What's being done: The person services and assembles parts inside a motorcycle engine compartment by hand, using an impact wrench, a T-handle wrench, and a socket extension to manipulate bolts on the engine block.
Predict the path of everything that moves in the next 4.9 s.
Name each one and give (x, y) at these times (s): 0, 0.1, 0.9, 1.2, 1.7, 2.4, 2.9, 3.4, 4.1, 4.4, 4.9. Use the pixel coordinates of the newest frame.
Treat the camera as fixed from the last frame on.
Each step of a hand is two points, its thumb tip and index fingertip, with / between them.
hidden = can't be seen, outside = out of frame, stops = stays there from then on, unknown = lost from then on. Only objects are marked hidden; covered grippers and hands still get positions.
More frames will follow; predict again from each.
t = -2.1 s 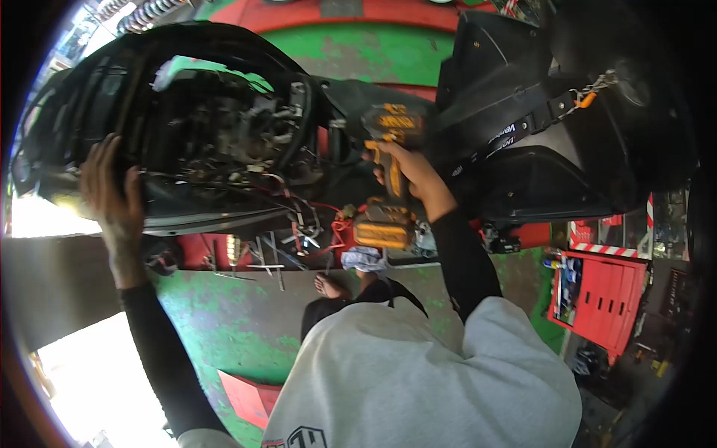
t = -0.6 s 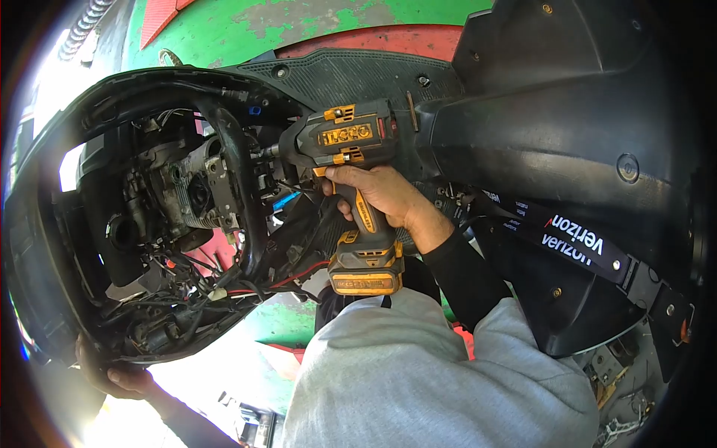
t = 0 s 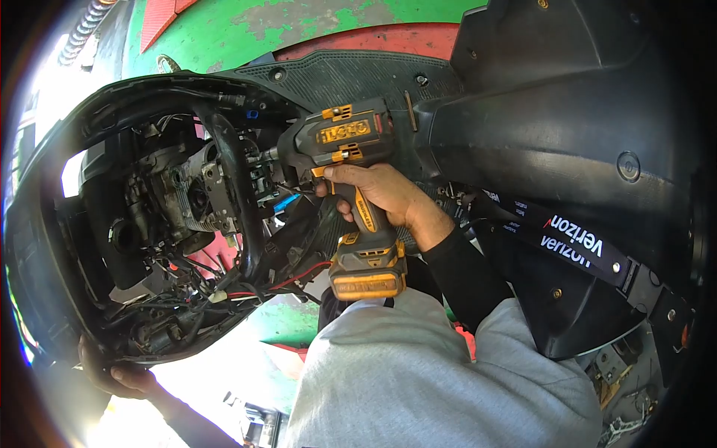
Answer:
yellow and black cordless impact wrench: (352, 171) (349, 173) (350, 171) (350, 169) (392, 195) (356, 326) (290, 270) (295, 249) stops
left hand: (110, 372)/(84, 343) (110, 374)/(83, 346) (110, 372)/(80, 348) (112, 371)/(82, 349) (114, 374)/(85, 349) (188, 392)/(169, 395) (323, 325)/(315, 319) (345, 299)/(341, 292) (348, 294)/(347, 288) (343, 288)/(340, 281) (343, 282)/(338, 276)
right hand: (329, 171)/(316, 175) (325, 173)/(314, 178) (326, 174)/(320, 179) (328, 172)/(318, 174) (384, 194)/(356, 195) (351, 361)/(343, 340) (291, 291)/(270, 275) (317, 263)/(300, 253) (340, 216)/(341, 201) (361, 214)/(356, 197) (373, 220)/(375, 211)

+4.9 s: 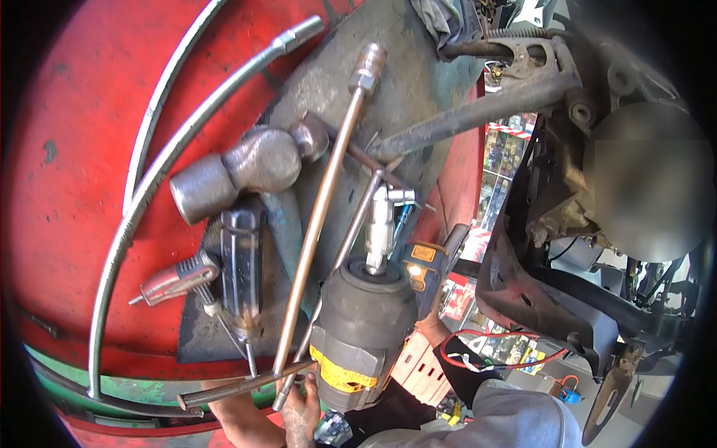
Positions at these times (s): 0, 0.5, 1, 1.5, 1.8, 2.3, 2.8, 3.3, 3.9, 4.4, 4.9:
left hand: (309, 379)/(290, 366) (317, 383)/(303, 372) (331, 392)/(323, 384) outside/(346, 447) outside (378, 391)/(372, 381) (413, 380)/(409, 375) (454, 322)/(450, 318) (459, 298)/(453, 297) (478, 270)/(472, 271) (513, 210)/(508, 208)
right hand: (401, 292)/(406, 281) (403, 290)/(405, 273) (419, 292)/(421, 270) (418, 384)/(415, 375) (409, 408)/(406, 401) (390, 424)/(384, 419) (396, 405)/(389, 402) (430, 358)/(428, 357) (465, 289)/(462, 287) (490, 225)/(488, 222) (499, 177)/(495, 175)

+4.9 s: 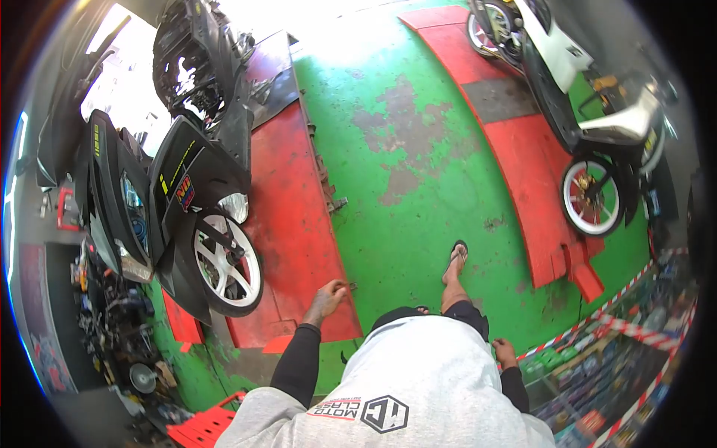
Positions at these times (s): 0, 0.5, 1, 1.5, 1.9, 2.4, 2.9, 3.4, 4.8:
left hand: (344, 288)/(344, 284) (337, 219)/(329, 212) (330, 201)/(316, 189) (329, 207)/(313, 196) (331, 207)/(315, 192) (332, 204)/(317, 186) (312, 166)/(305, 160) (285, 95)/(283, 87) (306, 136)/(299, 133)
right hand: (492, 341)/(494, 339) (436, 159)/(435, 156) (398, 197)/(397, 194) (403, 183)/(401, 182) (394, 180)/(392, 178) (391, 179)/(390, 177) (391, 188)/(390, 186) (386, 185)/(386, 183) (392, 199)/(392, 199)

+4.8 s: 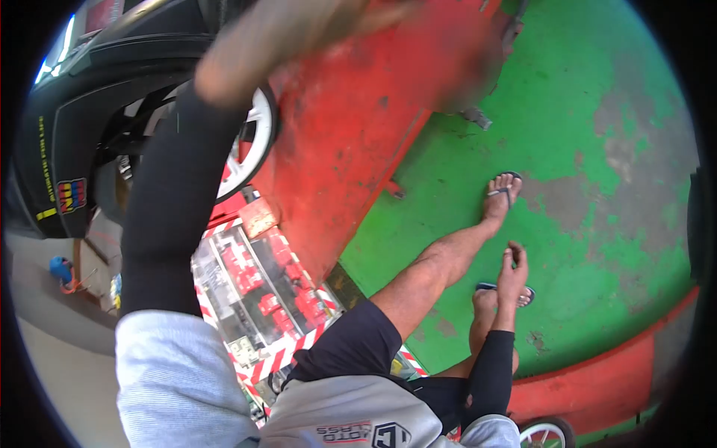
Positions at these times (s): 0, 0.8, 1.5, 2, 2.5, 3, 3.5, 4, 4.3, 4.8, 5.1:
left hand: (439, 29)/outside (340, 357)/(340, 355) (309, 289)/(317, 279) outside outside outside outside outside outside outside outside
right hand: (505, 250)/(508, 243) (530, 391)/(534, 386) (616, 268)/(615, 248) unknown

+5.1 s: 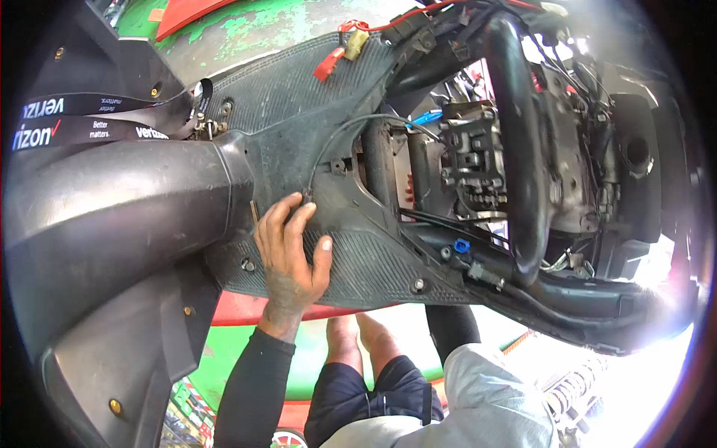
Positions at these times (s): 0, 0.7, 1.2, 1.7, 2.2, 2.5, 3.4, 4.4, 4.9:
left hand: (321, 237)/(308, 205) (327, 383)/(319, 371) outside/(193, 447) (165, 407)/(162, 403) (109, 372)/(111, 370) (66, 300)/(67, 295) (59, 131)/(61, 129) outside outside
right hand: (428, 246)/(430, 242) (348, 367)/(347, 357) (221, 429)/(220, 421) (139, 353)/(142, 346) (93, 266)/(96, 262) (68, 244)/(70, 239) (98, 112)/(102, 109) (248, 59)/(250, 70) (323, 50)/(327, 60)

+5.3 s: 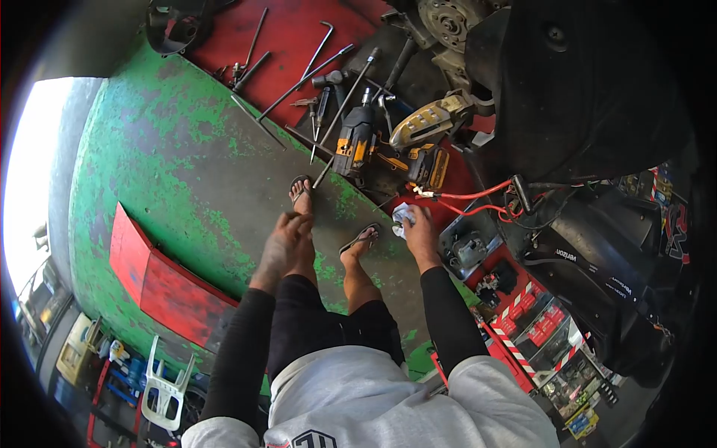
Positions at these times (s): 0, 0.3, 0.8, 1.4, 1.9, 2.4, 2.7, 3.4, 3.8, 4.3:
dark steel T-handle socket wrench: (334, 160) (334, 160) (334, 160) (334, 160) (335, 158) (345, 130) (354, 144) (156, 172) hidden hidden
small metal socket extension: hidden hidden (391, 235) (419, 315) (419, 326) (428, 333) (428, 337) (447, 322) (530, 376) (529, 410)
left hand: (309, 233)/(306, 222) (304, 274)/(301, 261) (311, 231)/(309, 218) (329, 130)/(324, 130) (329, 172)/(316, 156) (319, 152)/(309, 158) (308, 145)/(296, 151) (215, 196)/(215, 178) unknown
right hand: (407, 218)/(412, 209) (376, 193)/(379, 185) (384, 236)/(390, 226) (411, 317)/(415, 309) (409, 327)/(413, 318) (420, 335)/(424, 326) (420, 338)/(425, 331) (435, 324)/(443, 309) (515, 383)/(538, 372) (514, 416)/(529, 415)

